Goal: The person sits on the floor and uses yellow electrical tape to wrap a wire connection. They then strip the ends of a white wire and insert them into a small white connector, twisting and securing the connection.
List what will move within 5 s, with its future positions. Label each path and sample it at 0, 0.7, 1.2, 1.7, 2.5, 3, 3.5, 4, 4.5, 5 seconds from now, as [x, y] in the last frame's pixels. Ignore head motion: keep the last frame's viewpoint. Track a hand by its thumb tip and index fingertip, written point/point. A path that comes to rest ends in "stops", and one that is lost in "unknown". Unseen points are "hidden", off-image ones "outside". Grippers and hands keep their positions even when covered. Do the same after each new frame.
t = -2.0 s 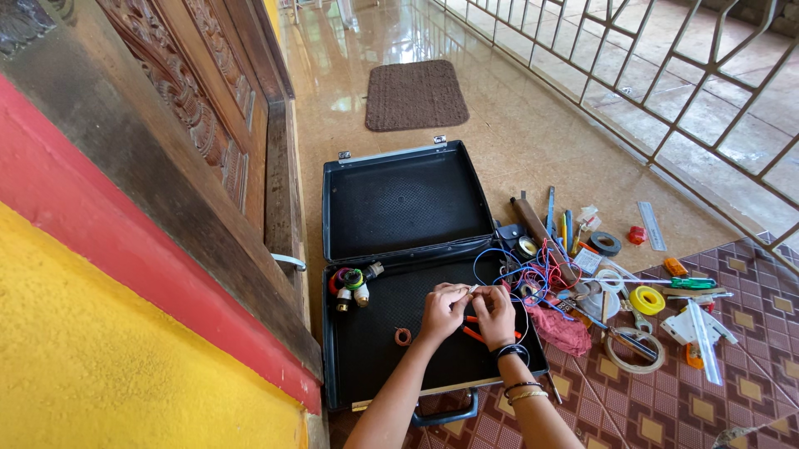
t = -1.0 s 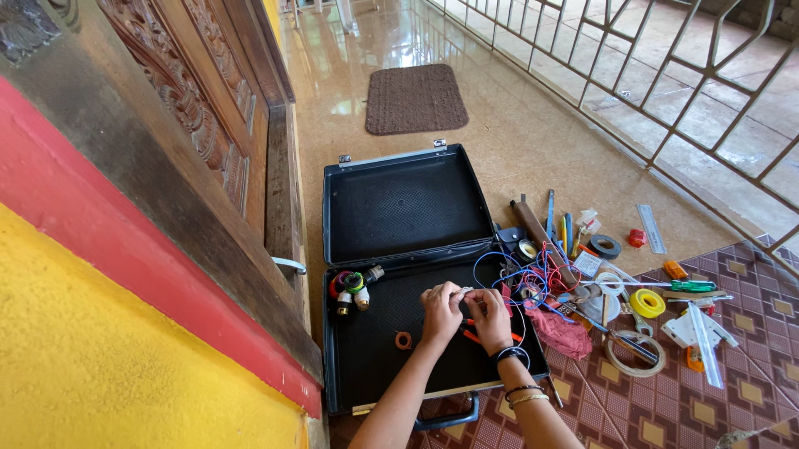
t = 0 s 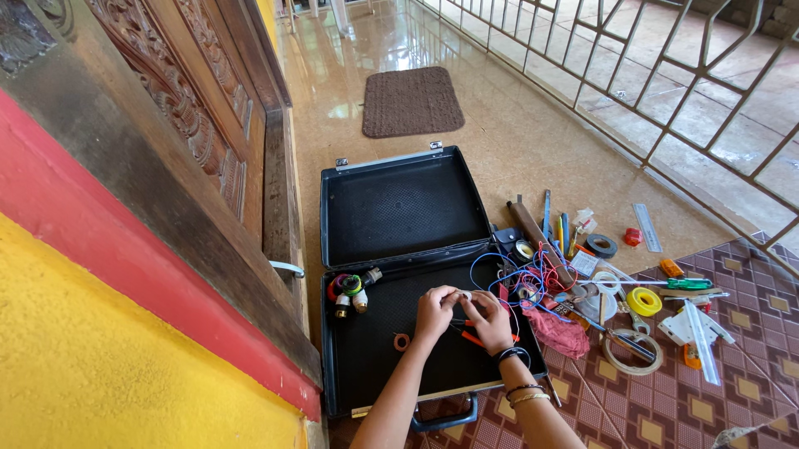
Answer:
right hand: [464, 303]/[465, 295] [471, 303]/[472, 299] [471, 301]/[473, 298] [475, 302]/[479, 296] [476, 294]/[476, 293] [478, 292]/[479, 295] [474, 299]/[475, 292] stops

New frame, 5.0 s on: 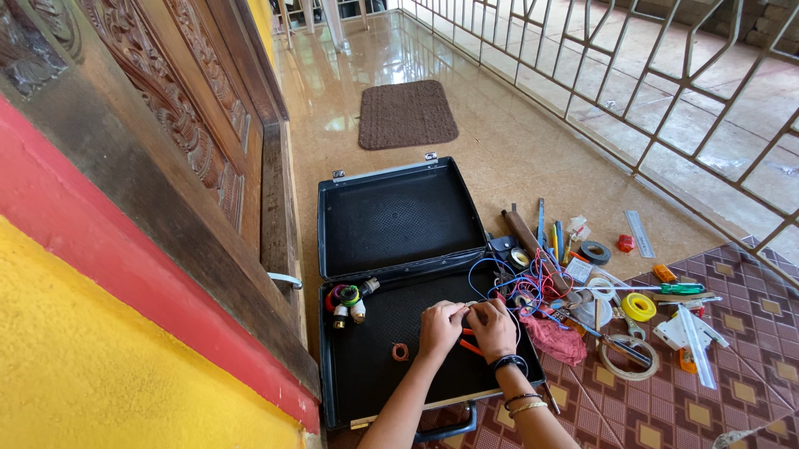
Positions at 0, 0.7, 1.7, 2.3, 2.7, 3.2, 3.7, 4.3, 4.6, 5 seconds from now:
small coil of white wire: [469, 304] [456, 305] [444, 296] [444, 292] [392, 281] [440, 290] [457, 300] [471, 305] stops
left hand: [465, 307]/[463, 305] [445, 302]/[450, 297] [434, 297]/[438, 296] [432, 295]/[438, 292] [389, 283]/[390, 278] [427, 294]/[433, 286] [446, 305]/[451, 296] [468, 308]/[469, 304] [472, 312]/[470, 305] [464, 300]/[464, 300]
right hand: [470, 310]/[473, 308] [468, 310]/[471, 312] [468, 306]/[471, 293] [457, 313]/[463, 308] [481, 297]/[490, 310] [453, 320]/[459, 295] [468, 312]/[461, 303] [477, 301]/[477, 298] stops

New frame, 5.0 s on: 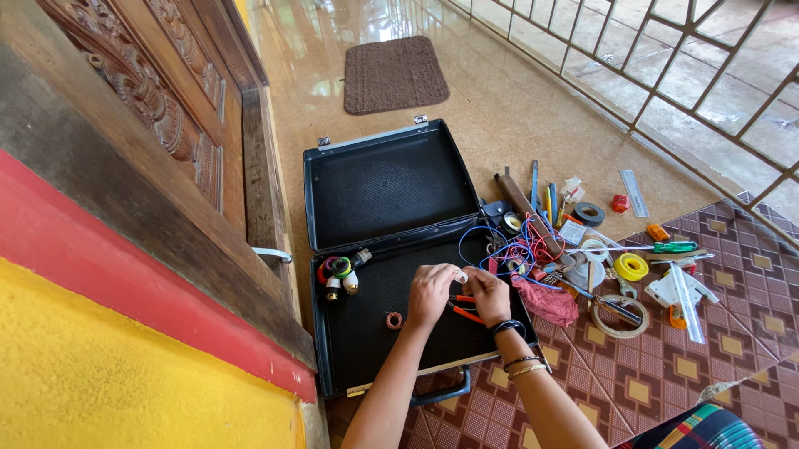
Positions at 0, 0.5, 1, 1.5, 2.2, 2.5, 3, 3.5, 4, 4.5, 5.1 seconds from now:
small coil of white wire: [462, 277] [458, 279] [456, 270] [460, 270] [463, 273] [463, 273] [457, 273] [424, 264] [413, 261] [453, 276] [457, 280]
left hand: [456, 271]/[456, 271] [451, 274]/[452, 272] [451, 269]/[450, 267] [458, 272]/[457, 267] [460, 276]/[460, 271] [460, 275]/[459, 270] [451, 272]/[451, 267] [417, 262]/[417, 258] [405, 261]/[403, 258] [449, 276]/[449, 271] [453, 282]/[456, 278]
right hand: [469, 276]/[465, 269] [463, 284]/[459, 272] [458, 280]/[459, 272] [462, 279]/[466, 272] [461, 281]/[467, 276] [463, 281]/[467, 277] [461, 280]/[463, 279] [453, 288]/[467, 296] [470, 284]/[478, 258] [458, 284]/[458, 275] [464, 284]/[462, 279]

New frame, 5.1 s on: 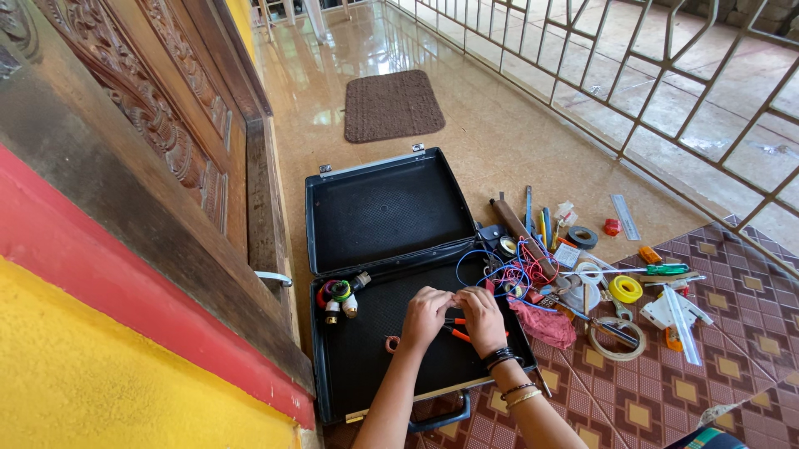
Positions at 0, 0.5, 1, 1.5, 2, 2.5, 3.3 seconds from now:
left hand: [450, 300]/[453, 295] [453, 296]/[457, 293] [452, 292]/[455, 287] [441, 287]/[444, 285] [452, 291]/[453, 286] [456, 293]/[456, 287] [461, 300]/[459, 287]

